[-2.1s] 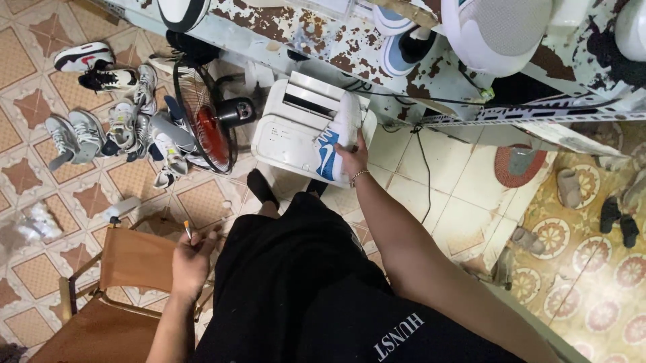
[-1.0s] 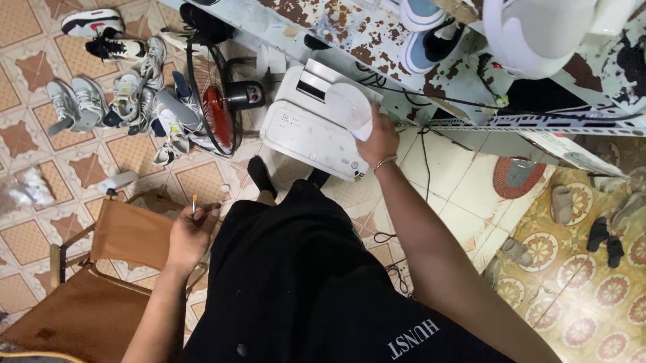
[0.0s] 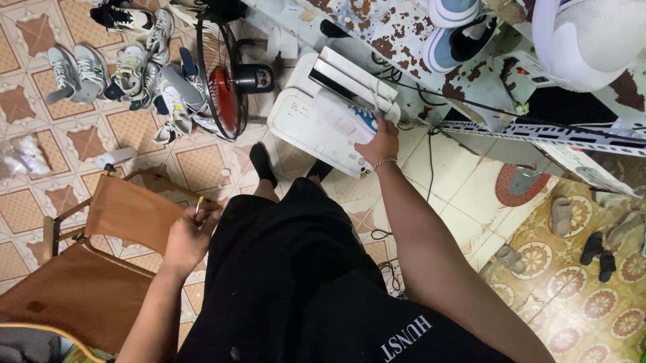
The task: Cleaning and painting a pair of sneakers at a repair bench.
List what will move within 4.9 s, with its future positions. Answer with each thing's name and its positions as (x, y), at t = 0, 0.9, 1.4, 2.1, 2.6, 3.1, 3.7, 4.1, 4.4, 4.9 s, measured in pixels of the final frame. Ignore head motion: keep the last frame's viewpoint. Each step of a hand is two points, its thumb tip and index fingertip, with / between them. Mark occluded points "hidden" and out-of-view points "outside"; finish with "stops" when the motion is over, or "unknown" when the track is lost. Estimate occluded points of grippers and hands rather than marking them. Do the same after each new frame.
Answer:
white and blue sneaker: (348, 117) (337, 175) (340, 134) (353, 124) (359, 122) (359, 128) stops
white and blue sneaker: (591, 40) (591, 40) (591, 40) (591, 40) (591, 40) (591, 40) (591, 40) outside (392, 64) (288, 141)
blue-handled paintbrush: (198, 210) (211, 196) (214, 178) (187, 174) (197, 163) (197, 160) (210, 160) (224, 145) (154, 212) (142, 158)
left hand: (217, 214)/(216, 211) (219, 180)/(213, 185) (240, 171)/(222, 171) (212, 171)/(196, 177) (225, 169)/(211, 176) (224, 169)/(211, 175) (235, 170)/(226, 168) (262, 154)/(256, 135) (260, 202)/(119, 188) (233, 203)/(164, 185)
right hand: (357, 145)/(377, 113) (347, 169)/(393, 182) (346, 164)/(352, 139) (361, 134)/(368, 121) (370, 132)/(380, 122) (439, 111)/(481, 118) (621, 83)/outside outside (522, 309)/(534, 342) (342, 216)/(418, 152)

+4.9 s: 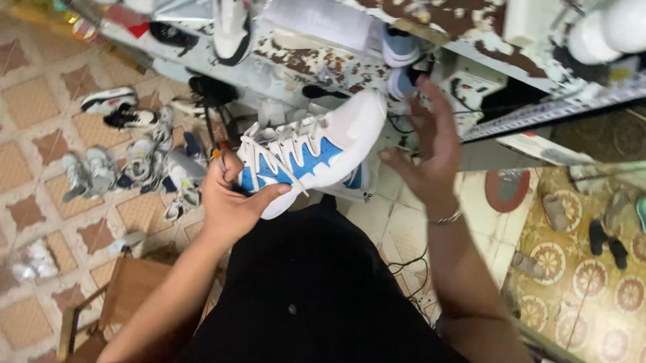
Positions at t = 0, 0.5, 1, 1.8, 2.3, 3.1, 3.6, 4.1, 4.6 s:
white and blue sneaker: (311, 151) (305, 144) (285, 144) (301, 142) (302, 143) (308, 138) (307, 145) stops
blue-handled paintbrush: (221, 161) (244, 194) (229, 206) (209, 223) hidden hidden hidden hidden (622, 294)
left hand: (286, 188)/(237, 180) (279, 196)/(245, 205) (298, 215)/(296, 205) (231, 213)/(220, 221) (290, 167)/(281, 144) (295, 150)/(285, 145) (360, 198)/(348, 211) (484, 277)/(469, 289) (631, 295)/(609, 303)
right hand: (373, 162)/(411, 99) (304, 175)/(300, 149) (291, 178)/(291, 151) (309, 155)/(308, 150) (307, 158)/(306, 153) (318, 186)/(324, 180) (373, 198)/(376, 191) (523, 290)/(531, 295) (631, 296)/(618, 285)

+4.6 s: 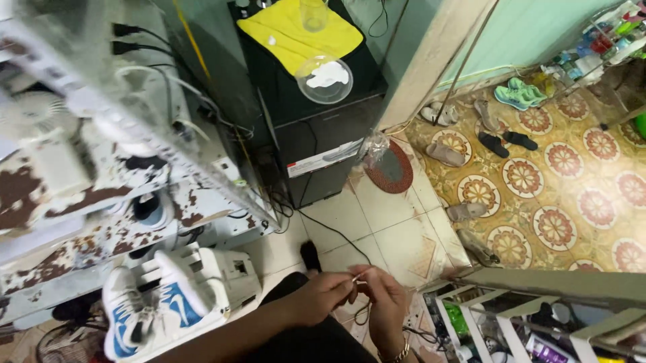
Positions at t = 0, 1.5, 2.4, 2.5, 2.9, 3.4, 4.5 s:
blue-handled paintbrush: (355, 279) (368, 28) (339, 39) (341, 38) (338, 43) (339, 44) (354, 44)
left hand: (352, 280)/(347, 299) (304, 63)/(301, 63) (295, 61)/(292, 59) stops
right hand: (367, 272)/(356, 269) (367, 27)/(367, 22) (334, 42)/(337, 34) (337, 42)/(340, 34) (337, 43)/(339, 36) (337, 46)/(339, 39) (351, 46)/(354, 42)

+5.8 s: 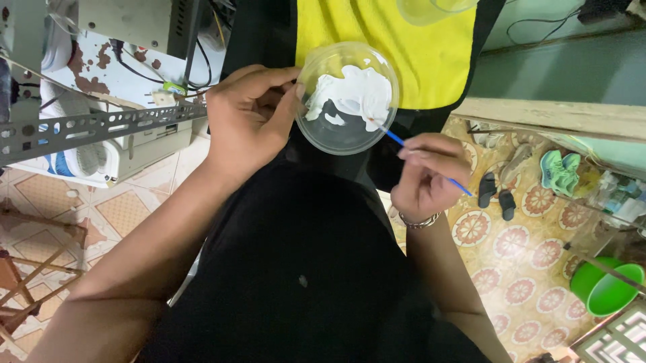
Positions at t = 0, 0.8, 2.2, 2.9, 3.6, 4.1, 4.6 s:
blue-handled paintbrush: (418, 156) (431, 151) (424, 139) (430, 145) (439, 148) (435, 145) (431, 144)
right hand: (412, 145)/(420, 149) (424, 148)/(438, 151) (418, 138)/(428, 137) (430, 145)/(443, 146) (432, 142)/(448, 145) (428, 142)/(442, 142) (428, 142)/(439, 141)

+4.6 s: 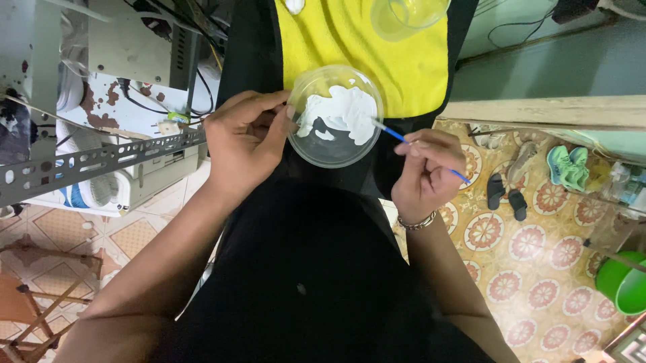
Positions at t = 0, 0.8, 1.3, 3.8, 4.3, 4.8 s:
left hand: (289, 109)/(290, 94) (290, 108)/(290, 95) (291, 109)/(292, 96) (268, 140)/(259, 110) unknown

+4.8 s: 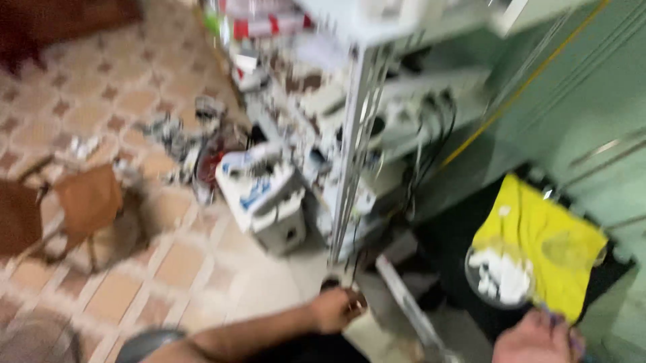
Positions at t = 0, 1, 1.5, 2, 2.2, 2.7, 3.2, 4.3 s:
white and blue sneaker: (260, 192) (260, 192) (273, 184) (260, 196) (270, 206) (364, 290) (398, 299) (412, 273)
blue-handled paintbrush: hidden hidden hidden hidden (566, 315) (568, 308) (569, 311) (499, 294)
left hand: (360, 313)/(361, 306) (244, 263)/(244, 256) (266, 198)/(253, 193) (255, 200)/(255, 197) (256, 216)/(260, 212) (334, 309)/(341, 292) (368, 311)/(374, 302) (380, 285)/(380, 285)

